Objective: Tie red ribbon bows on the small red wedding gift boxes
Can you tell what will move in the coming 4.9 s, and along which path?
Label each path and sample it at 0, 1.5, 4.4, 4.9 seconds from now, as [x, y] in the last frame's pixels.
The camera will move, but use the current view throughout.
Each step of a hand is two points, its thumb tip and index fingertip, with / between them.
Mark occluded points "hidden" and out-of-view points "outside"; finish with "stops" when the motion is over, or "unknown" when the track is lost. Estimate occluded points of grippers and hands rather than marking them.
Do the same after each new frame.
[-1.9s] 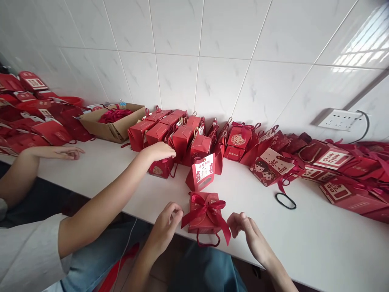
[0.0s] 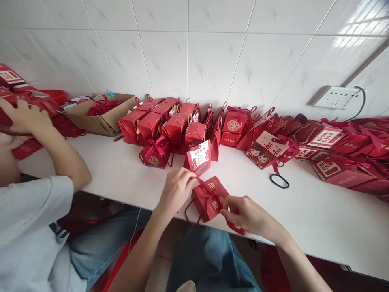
small red gift box with ribbon and cord handle: [210, 200] [231, 197] [252, 176] [252, 176]
left hand: [192, 179]/[193, 182] [228, 190]/[228, 191] [239, 179]/[241, 169] [239, 179]/[241, 170]
right hand: [221, 209]/[231, 219] [233, 187]/[232, 191] unknown

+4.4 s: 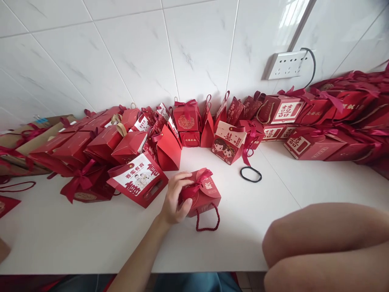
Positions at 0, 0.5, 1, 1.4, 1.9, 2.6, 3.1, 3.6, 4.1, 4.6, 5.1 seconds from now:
small red gift box with ribbon and cord handle: [201, 193] [201, 194] [199, 194] [195, 200] [193, 199] [184, 211] [147, 242] [139, 255] [185, 207] [177, 221] [150, 248]
left hand: [191, 198]/[193, 183] [192, 198]/[193, 184] [192, 199]/[193, 184] [190, 184]/[195, 185] [193, 184]/[192, 185] [177, 170]/[180, 169] [109, 135]/[127, 152] [95, 101]/[103, 74] [186, 204]/[184, 184] [149, 178]/[152, 191] [138, 151]/[154, 158]

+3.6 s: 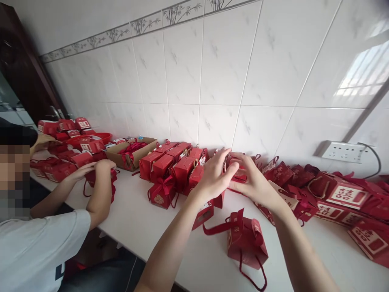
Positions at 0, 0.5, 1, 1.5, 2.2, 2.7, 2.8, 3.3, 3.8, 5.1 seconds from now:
small red gift box with ribbon and cord handle: [246, 242] [248, 237] [258, 237] [261, 236] [255, 235] [237, 243] [237, 242] [237, 241] [239, 241] [236, 243]
left hand: [235, 163]/[232, 148] [242, 237]/[236, 221] [226, 203]/[222, 213] [232, 186]/[240, 193] [233, 187]/[239, 183] [233, 188]/[236, 183] [233, 188]/[236, 183] [244, 191]/[242, 191] [240, 187]/[237, 193] [237, 196]/[234, 199]
right hand: [226, 182]/[230, 155] [252, 255]/[251, 248] [289, 210]/[281, 218] [276, 196]/[267, 195] [265, 197]/[263, 201] [255, 194]/[255, 199] [251, 194]/[251, 199] [240, 191]/[248, 194] [245, 181]/[244, 185] [245, 198]/[237, 202]

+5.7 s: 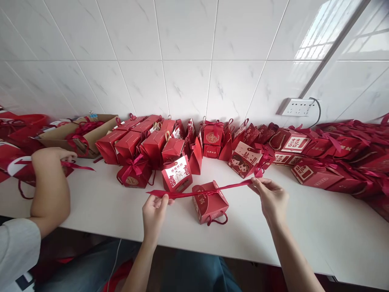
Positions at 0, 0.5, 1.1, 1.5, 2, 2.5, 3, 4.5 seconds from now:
small red gift box with ribbon and cord handle: [210, 202] [211, 202] [211, 200] [211, 200] [211, 201] [212, 200] [209, 202] [210, 191]
left hand: [168, 194]/[165, 199] [161, 201]/[159, 205] [165, 203]/[156, 196] [200, 192]/[192, 203] [199, 195]/[188, 201] [198, 195]/[195, 200] [196, 195]/[198, 198] [208, 165]/[207, 168]
right hand: [253, 177]/[254, 180] [253, 178]/[261, 177] [243, 188]/[250, 182] [217, 192]/[228, 200] [223, 190]/[231, 198] [224, 193]/[225, 197] [208, 187]/[202, 192] [211, 176]/[208, 179]

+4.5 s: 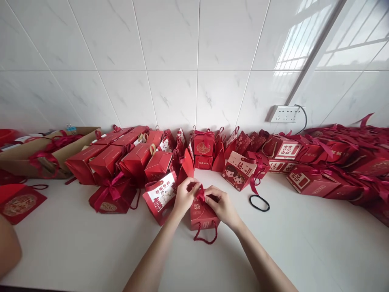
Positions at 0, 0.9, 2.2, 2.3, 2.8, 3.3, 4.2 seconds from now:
small red gift box with ribbon and cord handle: [204, 211] [205, 211] [208, 212] [209, 214] [209, 217] [208, 213] [206, 213]
left hand: [200, 180]/[199, 184] [207, 196]/[208, 201] [204, 196]/[206, 208] [204, 197]/[204, 209] [204, 200]/[205, 209] [197, 198]/[204, 203] [200, 199]/[201, 193]
right hand: [203, 194]/[201, 198] [207, 194]/[208, 196] [210, 200]/[211, 205] [210, 200]/[210, 206] [211, 207]/[213, 206] [215, 203]/[217, 209] [212, 200]/[213, 203]

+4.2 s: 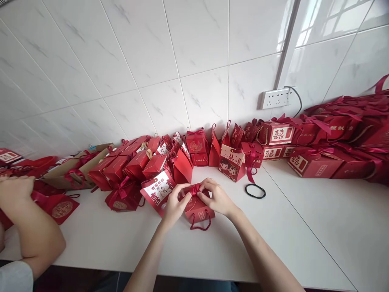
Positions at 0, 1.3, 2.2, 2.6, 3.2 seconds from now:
small red gift box with ribbon and cord handle: [199, 206] [202, 201] [202, 201] [206, 203] [207, 204]
left hand: [189, 193]/[191, 188] [192, 191]/[186, 197] [192, 194]/[185, 200] [194, 196]/[188, 203] [194, 199]/[192, 206]
right hand: [199, 193]/[200, 196] [208, 188]/[216, 195] [213, 192]/[217, 199] [223, 189]/[228, 193] [220, 207]/[227, 203]

